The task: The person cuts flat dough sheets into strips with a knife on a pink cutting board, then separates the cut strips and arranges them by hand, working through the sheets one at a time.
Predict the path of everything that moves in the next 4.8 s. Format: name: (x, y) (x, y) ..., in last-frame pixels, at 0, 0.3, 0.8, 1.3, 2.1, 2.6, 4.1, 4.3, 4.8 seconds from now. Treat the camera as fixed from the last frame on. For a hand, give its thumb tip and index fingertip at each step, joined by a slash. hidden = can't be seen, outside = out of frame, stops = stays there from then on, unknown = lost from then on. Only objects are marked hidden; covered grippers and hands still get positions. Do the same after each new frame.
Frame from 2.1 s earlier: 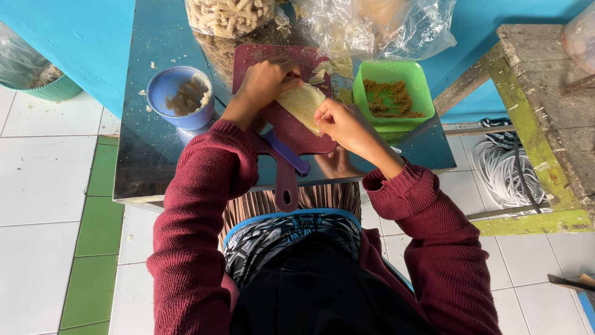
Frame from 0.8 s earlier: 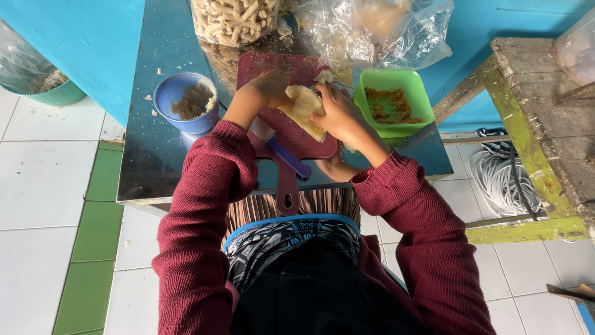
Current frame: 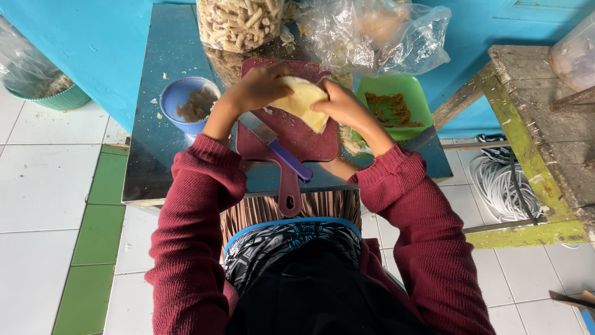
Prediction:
knife with purple handle: (276, 146) (276, 146) (278, 150) (361, 164) (383, 103) (381, 100) (320, 129) (310, 138) (311, 144)
folded stack of dough sheets: (303, 101) (290, 108) (292, 112) (286, 118) (293, 115) (293, 117) (283, 125) stops
left hand: (298, 93)/(295, 84) (280, 101)/(275, 104) (279, 112)/(272, 97) (272, 123)/(273, 101) (294, 133)/(294, 97) (297, 139)/(290, 105) (266, 133)/(271, 121) (268, 141)/(271, 130) (267, 146)/(270, 133)
right hand: (305, 105)/(309, 92) (299, 92)/(294, 81) (284, 167)/(281, 145) (397, 180)/(373, 166) (411, 109)/(387, 102) (404, 103)/(386, 102) (339, 175)/(326, 137) (327, 185)/(314, 151) (324, 197)/(308, 161)

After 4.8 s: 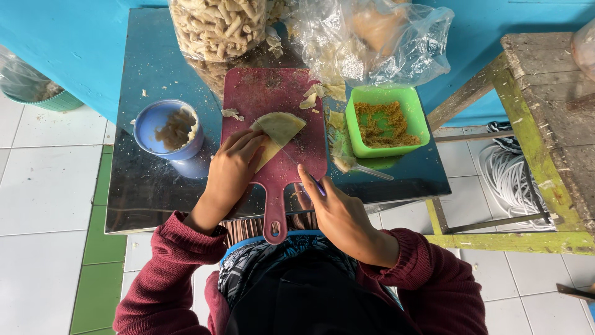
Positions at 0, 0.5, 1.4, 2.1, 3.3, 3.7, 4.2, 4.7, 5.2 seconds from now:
knife with purple handle: (297, 165) (297, 165) (295, 152) (295, 134) (280, 125) (308, 153) (353, 182) (307, 121) (298, 133)
folded stack of dough sheets: (275, 132) (275, 132) (277, 124) (281, 112) (284, 111) (283, 113) (281, 114) (274, 118) (259, 128)
left hand: (262, 150)/(264, 136) (262, 148)/(263, 135) (260, 134)/(254, 125) (273, 128)/(261, 106) (275, 131)/(261, 109) (274, 129)/(262, 108) (271, 123)/(248, 109) (264, 115)/(252, 105) (256, 115)/(248, 112)
right hand: (322, 200)/(304, 166) (322, 200)/(303, 165) (311, 185)/(302, 151) (320, 165)/(301, 131) (298, 169)/(288, 124) (343, 187)/(317, 153) (402, 208)/(362, 171) (339, 160)/(325, 125) (325, 160)/(314, 132)

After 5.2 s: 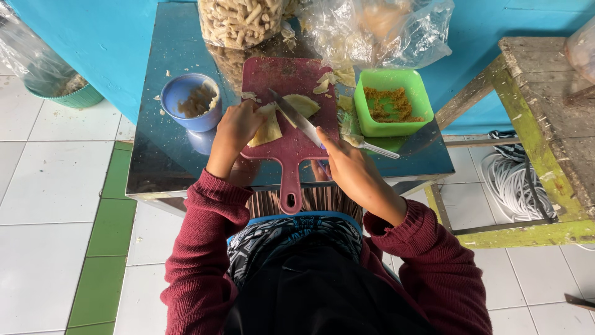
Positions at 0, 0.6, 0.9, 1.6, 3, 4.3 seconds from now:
knife with purple handle: (306, 128) (308, 110) (332, 104) (355, 116) hidden (422, 140)
folded stack of dough sheets: (268, 126) (267, 110) (294, 113) (299, 111) (261, 103) (256, 103)
left hand: (265, 112)/(258, 110) (264, 106)/(259, 96) (306, 102)/(309, 93) (312, 108)/(306, 91) (246, 88)/(247, 72) (293, 143)/(292, 128)
right hand: (330, 155)/(321, 127) (338, 150)/(329, 119) (357, 140)/(350, 109) (379, 149)/(373, 120) (424, 112)/(426, 91) (375, 155)/(377, 147)

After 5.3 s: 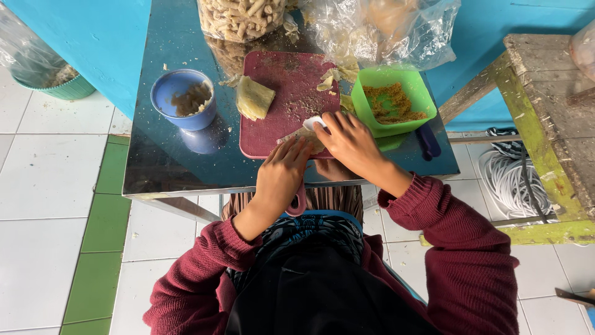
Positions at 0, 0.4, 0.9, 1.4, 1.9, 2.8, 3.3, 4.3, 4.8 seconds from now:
white plastic spoon: (318, 124) (317, 126) (326, 101) (326, 110) stops
left hand: (302, 161)/(308, 143) (302, 161)/(309, 143) (306, 164)/(311, 141) (304, 159)/(305, 144) (306, 163)/(312, 143) (297, 151)/(281, 142) (307, 152)/(282, 143) (303, 135)/(298, 128) (310, 147)/(305, 138)
right hand: (329, 138)/(320, 122) (326, 142)/(316, 126) (336, 120)/(328, 106) (372, 94)/(368, 89) (379, 119)/(374, 113) (314, 137)/(315, 136) (312, 148)/(309, 142) (325, 143)/(331, 136) (321, 140)/(326, 128)

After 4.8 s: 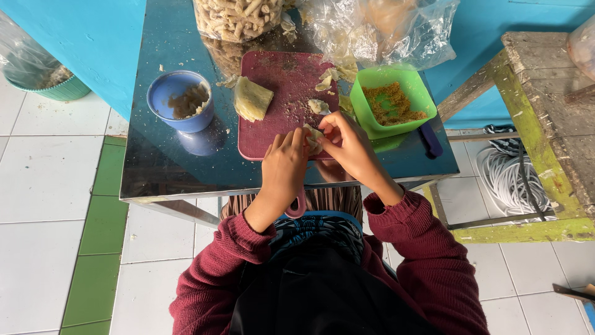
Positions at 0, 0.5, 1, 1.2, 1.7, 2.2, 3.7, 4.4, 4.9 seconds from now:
left hand: (309, 147)/(303, 138) (309, 147)/(303, 134) (303, 161)/(303, 148) (302, 157)/(303, 146) (302, 141)/(298, 138) (302, 142)/(301, 136) (300, 141)/(301, 131) (300, 134)/(298, 129) (297, 141)/(300, 127)
right hand: (320, 140)/(324, 127) (319, 144)/(318, 135) (321, 149)/(315, 145) (316, 159)/(316, 147) (312, 155)/(315, 144) (317, 142)/(316, 139) (309, 159)/(311, 137) (312, 136)/(313, 131) (308, 149)/(311, 130)

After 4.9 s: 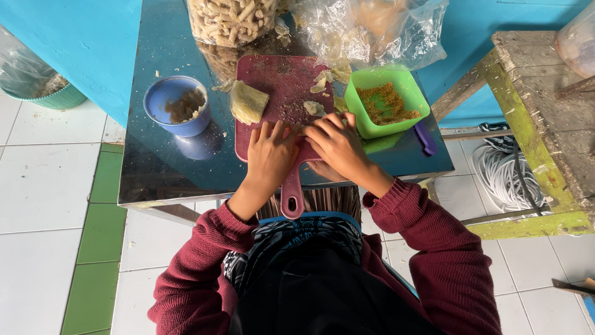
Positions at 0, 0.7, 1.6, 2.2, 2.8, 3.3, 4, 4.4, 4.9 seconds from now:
folded stack of dough sheets: (248, 102) (248, 102) (253, 98) (262, 103) (247, 103) stops
white plastic spoon: (317, 110) (317, 110) (317, 110) (317, 110) (317, 110) (317, 110) (319, 111) (316, 126) (314, 120)
small dough wrapper piece: (301, 134) (304, 129) (301, 124) (286, 77) stops
small dough wrapper piece: hidden hidden hidden hidden (293, 120) (302, 141) (307, 146) stops
left hand: (294, 144)/(297, 129) (296, 135)/(297, 129) (267, 112)/(257, 93) (258, 95)/(252, 89) (285, 114)/(278, 101) (295, 137)/(285, 121) (298, 165)/(303, 151) stops
right hand: (306, 151)/(307, 132) (307, 134)/(309, 127) (310, 121)/(303, 114) (306, 102)/(303, 100) (312, 119)/(313, 110) (314, 139)/(315, 126) (330, 117)/(324, 108) (324, 136)/(308, 131) (325, 134)/(310, 122)

